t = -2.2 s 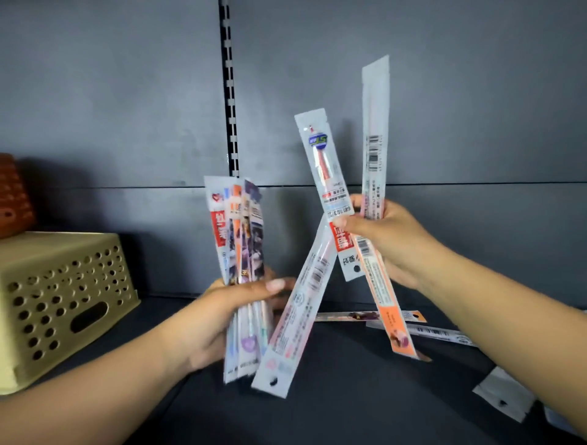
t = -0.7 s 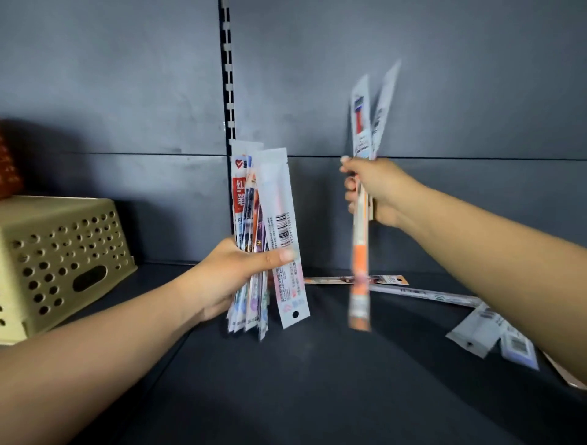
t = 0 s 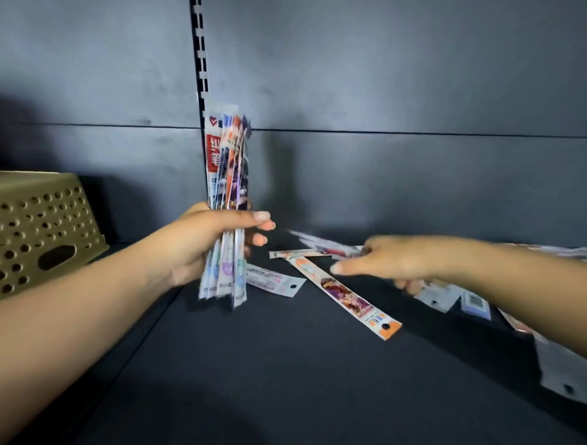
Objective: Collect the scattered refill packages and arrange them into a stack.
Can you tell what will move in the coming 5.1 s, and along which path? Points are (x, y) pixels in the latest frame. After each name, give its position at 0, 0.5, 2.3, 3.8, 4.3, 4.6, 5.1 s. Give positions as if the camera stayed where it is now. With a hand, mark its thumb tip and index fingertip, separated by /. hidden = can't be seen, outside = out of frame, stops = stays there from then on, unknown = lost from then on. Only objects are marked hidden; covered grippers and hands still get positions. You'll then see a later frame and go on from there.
thick bundle of refill packages: (227, 206) (196, 193) (209, 204) (219, 206) (253, 214) (242, 207) (244, 216)
bunch of red and orange refill packages: (353, 257) (355, 266) (280, 179) (277, 210) (283, 219) (273, 206) (281, 223)
left hand: (275, 233)/(264, 225) (234, 219)/(222, 206) (255, 234)/(254, 203) (255, 229)/(286, 215) (300, 257)/(304, 226) (288, 243)/(288, 206) (282, 261)/(299, 233)
right hand: (330, 273)/(363, 273) (357, 281)/(357, 280) (305, 147)/(264, 207) (255, 154)/(257, 183) (242, 166)/(252, 155) (244, 177)/(243, 169) (263, 179)/(252, 166)

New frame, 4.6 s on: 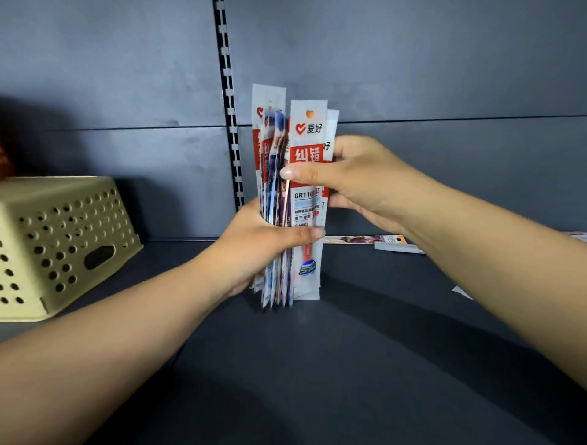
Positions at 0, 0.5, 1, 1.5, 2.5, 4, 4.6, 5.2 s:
thick bundle of refill packages: (278, 202) (282, 211) (315, 217) (378, 209) outside (473, 201) (390, 198) outside
bunch of red and orange refill packages: (308, 200) (319, 216) (335, 218) (404, 215) outside (494, 197) (540, 187) outside
pair of blue and purple refill packages: hidden hidden hidden hidden outside outside (527, 193) outside
left hand: (325, 237)/(321, 200) (321, 254)/(336, 226) (344, 257)/(351, 241) (410, 257)/(413, 253) outside (528, 201)/(517, 204) (434, 187)/(431, 187) outside
right hand: (280, 171)/(278, 163) (301, 173)/(288, 160) (275, 186)/(299, 151) (375, 239)/(367, 232) outside (561, 268)/(564, 274) outside outside

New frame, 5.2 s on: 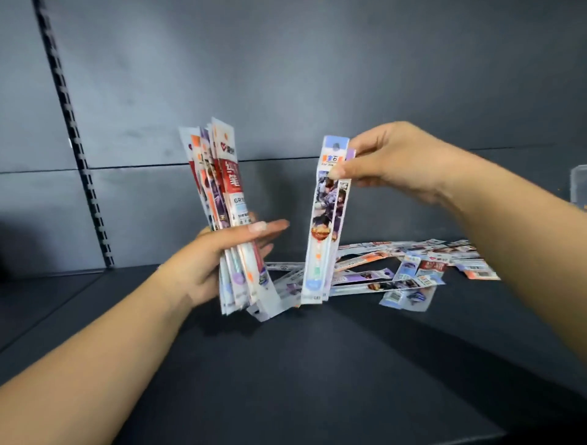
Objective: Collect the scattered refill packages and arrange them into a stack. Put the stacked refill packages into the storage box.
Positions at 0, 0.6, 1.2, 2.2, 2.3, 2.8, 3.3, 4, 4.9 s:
thick bundle of refill packages: (229, 220) (264, 240) (262, 222) (304, 242) (307, 234) (327, 241) (549, 204) (568, 247) outside
pair of blue and purple refill packages: (327, 220) (312, 248) (300, 257) (305, 255) (307, 241) (332, 253) outside outside hidden
left hand: (267, 237)/(268, 229) (278, 206)/(323, 210) (311, 262)/(312, 230) (326, 284)/(334, 261) (333, 279)/(335, 249) (360, 287)/(354, 249) outside outside outside
right hand: (324, 176)/(330, 175) (261, 186)/(279, 192) (269, 211)/(258, 213) (281, 230)/(276, 229) (292, 212)/(284, 212) (315, 243)/(305, 229) outside/(569, 196) (564, 220)/(577, 239) outside

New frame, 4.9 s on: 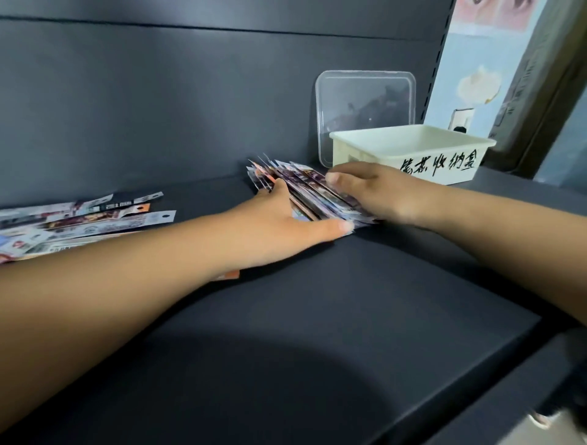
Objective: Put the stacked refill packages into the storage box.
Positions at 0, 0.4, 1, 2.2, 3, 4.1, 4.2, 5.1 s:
thick bundle of refill packages: (307, 193) (301, 195) (274, 176) stops
left hand: (354, 217)/(330, 185) (347, 235)/(299, 188) (129, 299)/(159, 265) unknown
right hand: (326, 172)/(318, 179) (323, 183)/(315, 183) (199, 263)/(211, 253) outside outside outside outside unknown

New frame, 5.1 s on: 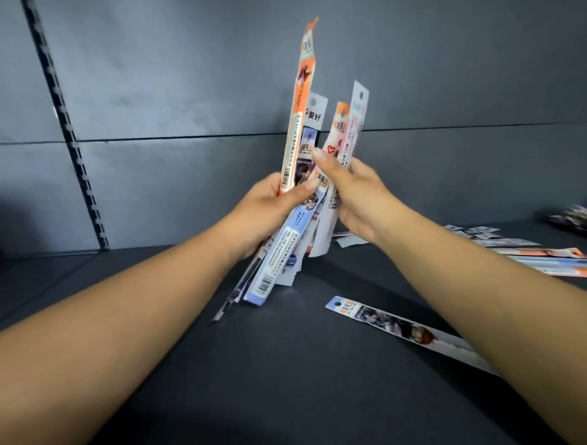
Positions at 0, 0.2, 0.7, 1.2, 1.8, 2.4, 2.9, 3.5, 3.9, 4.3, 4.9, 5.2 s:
bundle of assorted refill packages: (301, 197) (304, 213) (303, 176) (296, 196) (294, 207) (301, 207) (295, 208) (277, 207) (284, 215) (316, 215) (359, 194) (350, 199)
blue cartoon refill package: (415, 334) (415, 334) (415, 334) (415, 334) (415, 334) (415, 334) (426, 336) (371, 201) (317, 210) (335, 213) (375, 192) (361, 206)
left hand: (322, 179)/(323, 184) (343, 229)/(341, 202) (339, 191)/(325, 167) (320, 198)/(311, 166) (323, 231)/(326, 210) (323, 239)/(332, 215) (315, 248)/(325, 235) (302, 212)/(313, 211) (332, 245)/(337, 220) (361, 255)/(356, 226) (391, 216)/(395, 204) (372, 228)/(371, 215)
right hand: (306, 151)/(300, 155) (301, 163)/(302, 166) (280, 139)/(312, 100) (282, 126)/(291, 115) (284, 181)/(281, 171) (288, 191)/(278, 187) (368, 327)/(394, 319) (358, 186)/(362, 195) (313, 196)/(305, 200) (293, 188)/(293, 173) (333, 176)/(337, 161) (335, 188)/(333, 173)

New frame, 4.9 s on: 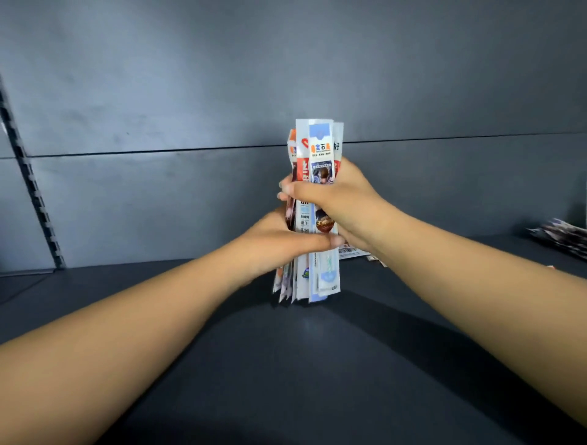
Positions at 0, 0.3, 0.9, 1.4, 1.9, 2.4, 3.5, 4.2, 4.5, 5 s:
bundle of assorted refill packages: (308, 211) (301, 217) (259, 214) (257, 218) (276, 199) (277, 215) (289, 210) (280, 219) (276, 219) (273, 190)
blue cartoon refill package: (324, 209) (313, 224) (270, 225) (268, 224) (283, 203) (288, 220) (292, 221) (285, 230) (283, 227) hidden
black-labelled white refill packages: (353, 252) (353, 252) (344, 250) (351, 219) (359, 239) (322, 199) (315, 200) (301, 219) (296, 218) (293, 188)
red and purple refill packages: hidden hidden hidden (383, 250) (383, 250) (383, 250) (383, 250) (370, 257) (382, 247) (376, 220)
left hand: (342, 235)/(345, 222) (329, 246)/(327, 232) (293, 233)/(286, 227) (288, 230)/(281, 233) (324, 223)/(315, 224) (320, 229)/(315, 211) (320, 238)/(322, 223) (310, 254)/(305, 238) (306, 252)/(301, 236) (299, 221)/(302, 219)
right hand: (281, 192)/(284, 177) (283, 205)/(279, 190) (350, 254)/(348, 251) (347, 215)/(350, 220) (334, 229)/(364, 229) (359, 143)/(332, 146) (302, 173)/(304, 164) (380, 261)/(374, 249) (382, 262)/(386, 252) (363, 226)/(373, 236)

